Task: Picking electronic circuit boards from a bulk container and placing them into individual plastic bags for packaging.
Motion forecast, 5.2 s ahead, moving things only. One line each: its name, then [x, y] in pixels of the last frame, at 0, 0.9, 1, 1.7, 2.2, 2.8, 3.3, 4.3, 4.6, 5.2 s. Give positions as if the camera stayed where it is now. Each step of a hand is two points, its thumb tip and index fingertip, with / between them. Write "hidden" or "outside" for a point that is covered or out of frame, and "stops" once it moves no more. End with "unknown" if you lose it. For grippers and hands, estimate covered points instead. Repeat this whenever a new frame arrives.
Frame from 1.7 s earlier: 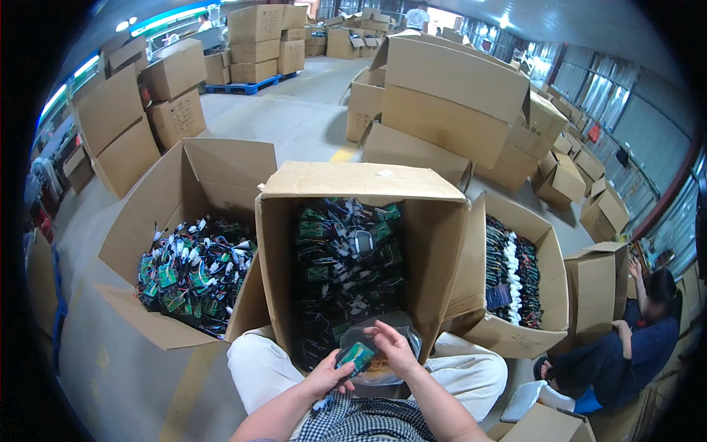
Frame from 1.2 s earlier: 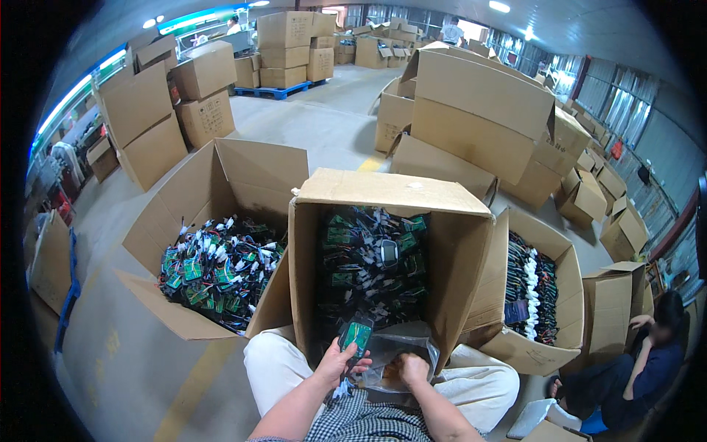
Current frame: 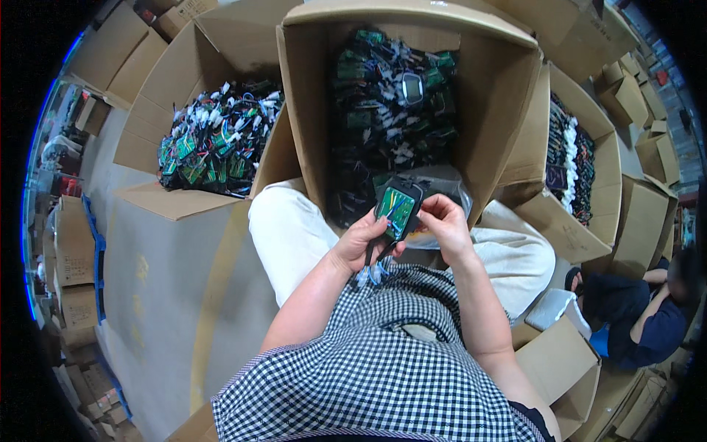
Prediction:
wired display module with green circuit board: [397, 208] [398, 239] [402, 244] [250, 154] hidden hidden hidden hidden hidden hidden
wired display module with green circuit board: hidden hidden hidden hidden hidden hidden [381, 174] [414, 210] [408, 208] [355, 197]
left hand: [384, 216]/[398, 205] [406, 247]/[405, 224] [408, 257]/[410, 233] [251, 172]/[265, 163] [359, 149]/[364, 152] [362, 146]/[367, 149] [369, 155]/[388, 160] [421, 239]/[412, 198] [415, 221]/[407, 206] [349, 202]/[352, 201]
right hand: [417, 212]/[420, 210] [413, 235]/[414, 195] [410, 233]/[411, 197] [478, 179]/[476, 166] [442, 147]/[447, 135] [444, 124]/[440, 115] [397, 190]/[390, 182] [404, 220]/[404, 185] [412, 190]/[418, 173] [427, 231]/[426, 230]

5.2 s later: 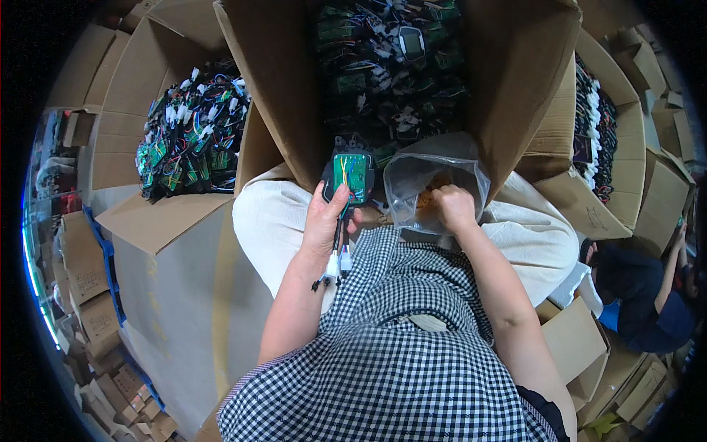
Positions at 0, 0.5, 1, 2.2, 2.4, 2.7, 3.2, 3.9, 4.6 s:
wired display module with green circuit board: [350, 177] [412, 215] [364, 197] [373, 202] [364, 201] [231, 160] [182, 151] hidden hidden
yellow rubber band: hidden hidden hidden [435, 182] [373, 193] [228, 155] hidden hidden hidden
left hand: [344, 185]/[348, 181] [401, 225]/[408, 212] [354, 214]/[372, 198] [363, 224]/[365, 208] [343, 227]/[340, 206] [231, 175]/[232, 170] [186, 175]/[186, 163] [356, 117]/[361, 118] [348, 112]/[346, 103]
right hand: [438, 200]/[437, 199] [426, 204]/[427, 199] [452, 279]/[428, 259] [417, 228]/[416, 149] [458, 206]/[440, 159] [486, 157]/[483, 143] [407, 185]/[400, 170] [465, 103]/[462, 86] [475, 118]/[468, 104]

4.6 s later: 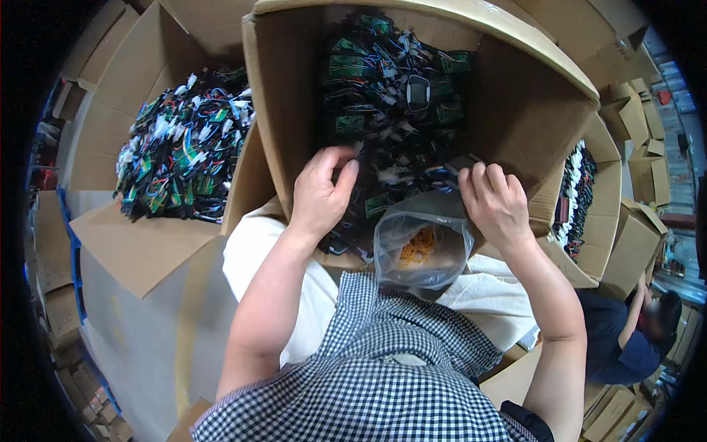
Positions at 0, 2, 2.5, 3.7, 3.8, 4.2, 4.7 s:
wired display module with green circuit board: [466, 169] [346, 257] [375, 263] [401, 275] [400, 277] [404, 289] [408, 303]
yellow rubber band: hidden hidden hidden hidden hidden [419, 274] [408, 299]
left hand: [357, 169]/[356, 157] [336, 265]/[334, 259] [368, 273]/[364, 261] [371, 288]/[399, 265] [376, 291]/[397, 267] [418, 326]/[427, 304] [390, 315]/[388, 287]
right hand: [475, 189]/[472, 175] [417, 243]/[415, 240] [426, 232]/[421, 231] [439, 334]/[426, 333] [482, 338]/[476, 326] [415, 283]/[410, 226] [465, 299]/[449, 264]

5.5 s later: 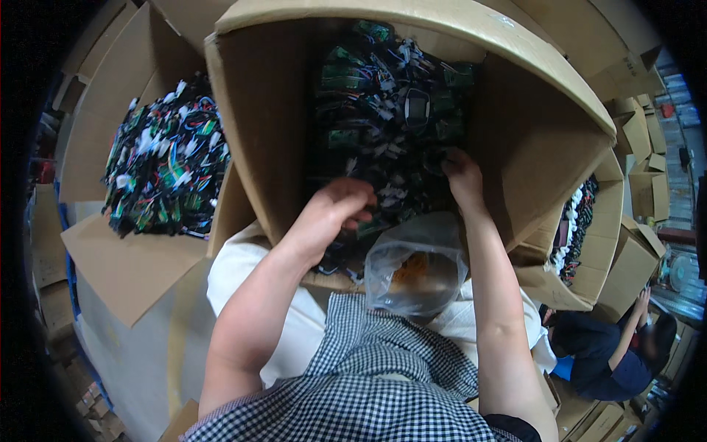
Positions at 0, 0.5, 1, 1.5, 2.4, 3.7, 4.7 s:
silver-rimmed display module with green circuit board: [416, 108] [420, 108] [463, 164] [360, 294] [398, 335] [340, 289] [351, 300]
left hand: [363, 194]/[367, 191] [374, 202]/[376, 200] [387, 209]/[381, 192] [360, 273]/[365, 260] [348, 278]/[389, 295] [346, 301]/[348, 282] [357, 303]/[361, 293]
right hand: [441, 162]/[449, 150] [420, 112]/[456, 101] [464, 167]/[477, 151] [493, 259]/[499, 255] [420, 315]/[417, 286] [423, 269]/[423, 264] [426, 263]/[426, 259]

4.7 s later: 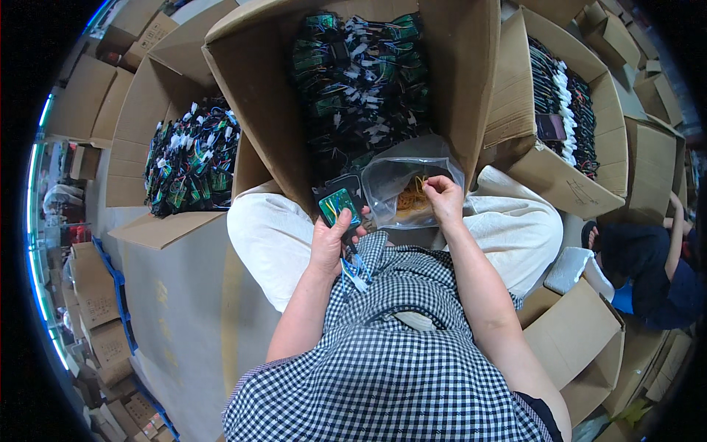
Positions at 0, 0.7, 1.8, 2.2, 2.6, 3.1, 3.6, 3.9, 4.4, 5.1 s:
silver-rimmed display module with green circuit board: [340, 203] [373, 211] [376, 232] [358, 215] [266, 164] hidden hidden hidden hidden hidden
wired display module with green circuit board: hidden hidden hidden hidden hidden [416, 84] [400, 89] [351, 124] [361, 180] [386, 187]
yellow rubber band: [421, 185] hidden [405, 186] [368, 212] [264, 156] hidden hidden hidden hidden hidden
left hand: [347, 208]/[354, 204] [373, 218]/[382, 211] [387, 251]/[385, 224] [360, 238]/[348, 215] [261, 191]/[257, 173] [312, 126]/[329, 126] [332, 129]/[339, 134] [351, 141]/[361, 134] [339, 187]/[368, 181] [368, 180]/[365, 171]
right hand: [425, 184]/[425, 183] [401, 207]/[399, 202] [440, 145]/[418, 147] [426, 227]/[404, 138] [428, 154]/[424, 133] [409, 95]/[422, 80] [399, 88]/[401, 70] [358, 128]/[359, 103] [356, 239]/[348, 219] [383, 159]/[393, 136]

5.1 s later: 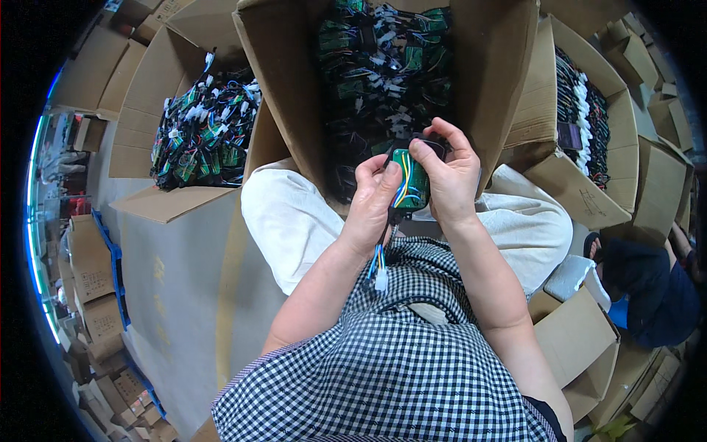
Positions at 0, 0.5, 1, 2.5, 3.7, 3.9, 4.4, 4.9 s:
wired display module with green circuit board: [411, 176] [352, 178] [366, 183] [340, 170] hidden hidden hidden hidden
wired display module with green circuit board: hidden hidden hidden hidden hidden hidden [396, 80] [375, 148]
yellow rubber band: hidden hidden [427, 184] [398, 168] hidden hidden hidden hidden
left hand: [396, 167]/[389, 158] [350, 181]/[351, 178] [362, 188]/[367, 180] [340, 193]/[349, 169] [331, 94]/[340, 96] [325, 95]/[335, 96] [332, 95]/[339, 97] [366, 159]/[375, 124]
right hand: [411, 147]/[422, 125] [439, 192]/[440, 184] [434, 186]/[437, 179] [446, 161]/[429, 123] [345, 126]/[344, 113] [337, 134]/[335, 122] [394, 89]/[401, 77] [389, 157]/[398, 128]

